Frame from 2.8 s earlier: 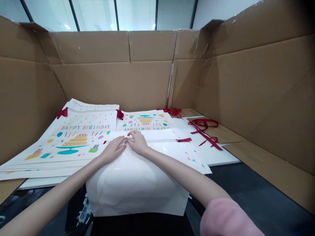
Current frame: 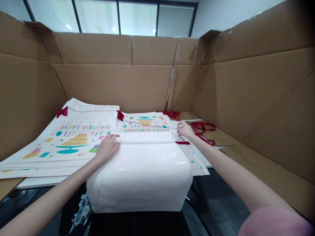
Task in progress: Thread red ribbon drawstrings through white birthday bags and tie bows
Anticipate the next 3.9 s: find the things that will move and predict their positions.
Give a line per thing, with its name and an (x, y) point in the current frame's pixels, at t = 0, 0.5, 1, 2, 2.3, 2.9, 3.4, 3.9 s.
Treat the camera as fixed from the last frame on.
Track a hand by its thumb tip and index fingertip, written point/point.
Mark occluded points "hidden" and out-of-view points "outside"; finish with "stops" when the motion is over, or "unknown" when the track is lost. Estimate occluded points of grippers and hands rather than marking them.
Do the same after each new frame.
red satin ribbon: (183, 143) (179, 144) (183, 144) (183, 143) (184, 143) (184, 143) (184, 144) (176, 136)
left hand: (117, 142)/(119, 138) (110, 141)/(104, 146) (110, 141)/(106, 137) (109, 143)/(106, 141) (109, 142)/(105, 142) (109, 141)/(106, 141) (108, 140)/(105, 140) (109, 131)/(106, 132)
right hand: (178, 127)/(178, 125) (178, 144)/(184, 142) (184, 143)/(188, 143) (186, 141)/(188, 141) (187, 141)/(188, 141) (188, 143)/(190, 142) (160, 153)/(158, 142) (153, 145)/(152, 137)

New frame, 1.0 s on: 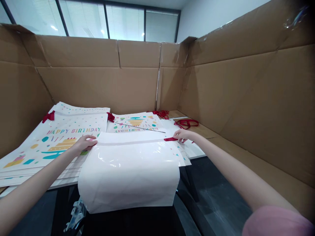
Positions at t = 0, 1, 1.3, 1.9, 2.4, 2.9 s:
white plastic birthday bag: (129, 169) (129, 171) (129, 171) (129, 171) (129, 170) (127, 162)
red satin ribbon: (170, 140) (170, 139) (170, 139) (170, 139) (170, 140) (164, 134)
left hand: (100, 142)/(96, 139) (99, 144)/(96, 143) (99, 144)/(95, 144) (99, 142)/(96, 143) (98, 142)/(95, 142) (100, 133)/(97, 134)
right hand: (171, 139)/(174, 139) (173, 137)/(174, 137) (174, 138)/(175, 137) (174, 139)/(176, 138) (148, 149)/(147, 140) (142, 143)/(142, 135)

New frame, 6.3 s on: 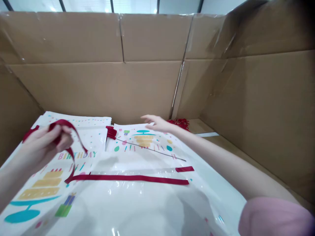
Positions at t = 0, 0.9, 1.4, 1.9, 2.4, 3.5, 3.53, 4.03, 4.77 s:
thin metal threading wire: (150, 149) (150, 149) (150, 149) (150, 149) (150, 149) (150, 149) (150, 149) (150, 149) (162, 148)
red satin ribbon: (74, 167) (124, 180) (146, 171) (162, 166) (156, 191) (194, 185) (194, 184) (210, 184) (221, 188)
left hand: (62, 128)/(68, 131) (46, 152)/(53, 164) (53, 167)/(64, 162) (78, 173)/(81, 171) (84, 195)/(88, 191) (115, 201)/(124, 178) (116, 203)/(125, 178) (140, 181)/(146, 168) (147, 147)/(144, 148)
right hand: (147, 127)/(141, 119) (123, 172)/(134, 181) (173, 174)/(179, 173) (228, 155)/(235, 158) (164, 212)/(151, 188) (128, 189)/(135, 196) (131, 188)/(137, 196) (151, 173)/(151, 179) (156, 178)/(158, 182)

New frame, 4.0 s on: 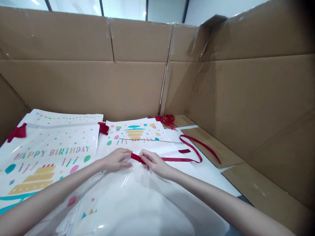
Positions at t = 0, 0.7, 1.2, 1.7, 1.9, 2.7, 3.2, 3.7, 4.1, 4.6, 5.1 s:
thin metal threading wire: (150, 140) (152, 139) (148, 135) (86, 140) (69, 160) (65, 172) (65, 174) (61, 184) (58, 189) (16, 202) (3, 227)
red satin ribbon: (187, 160) (192, 159) (195, 163) (189, 167) (185, 167) (182, 168) (183, 168) (184, 167) (185, 167) (183, 170) (185, 172)
left hand: (132, 166)/(137, 157) (138, 140)/(135, 140) (133, 133)/(131, 135) (52, 163)/(52, 163) (15, 197)/(18, 195) (11, 208)/(18, 206) (11, 212)/(17, 207) (19, 209)/(22, 208) (17, 213)/(18, 214) unknown
right hand: (140, 156)/(140, 161) (144, 159)/(147, 163) (149, 160)/(149, 163) (134, 147)/(135, 147) (124, 145)/(126, 145) (121, 145)/(124, 145) (122, 145)/(125, 145) (125, 147)/(129, 140) (124, 148)/(122, 150) (112, 151)/(115, 159) (114, 158)/(116, 164)

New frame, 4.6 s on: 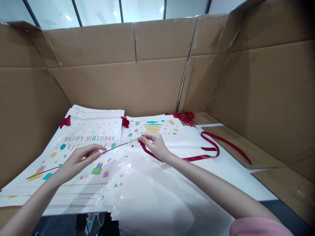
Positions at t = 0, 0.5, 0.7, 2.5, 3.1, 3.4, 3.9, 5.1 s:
white plastic birthday bag: (170, 190) (170, 190) (170, 190) (170, 190) (165, 173) stops
thin metal threading wire: (89, 156) (86, 164) (83, 161) (51, 155) (101, 131) (102, 133) (102, 134) (110, 138)
red satin ribbon: (207, 157) (207, 157) (208, 158) (113, 142) (108, 162) (107, 162) (107, 163) (113, 144)
right hand: (139, 136)/(141, 144) (142, 142)/(143, 147) (139, 142)/(142, 149) (134, 124)/(133, 124) (129, 142)/(130, 144) (131, 141)/(132, 145) (133, 144)/(134, 146) (136, 142)/(134, 145)

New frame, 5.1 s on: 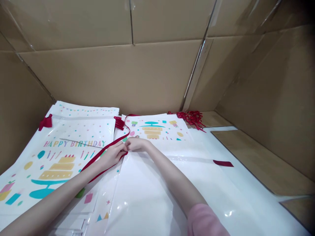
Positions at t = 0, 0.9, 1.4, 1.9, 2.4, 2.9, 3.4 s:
thin metal threading wire: (96, 147) (95, 143) (107, 149) (108, 149) (114, 148) (116, 147) hidden
red satin ribbon: (101, 153) (87, 167) (107, 146) (108, 146) (114, 142) (115, 142) (125, 128)
left hand: (126, 150)/(126, 154) (125, 152)/(122, 145) (104, 151)/(103, 150) (100, 147)/(100, 149) (103, 148)/(102, 140) (94, 150)/(94, 143) (138, 172)/(145, 165)

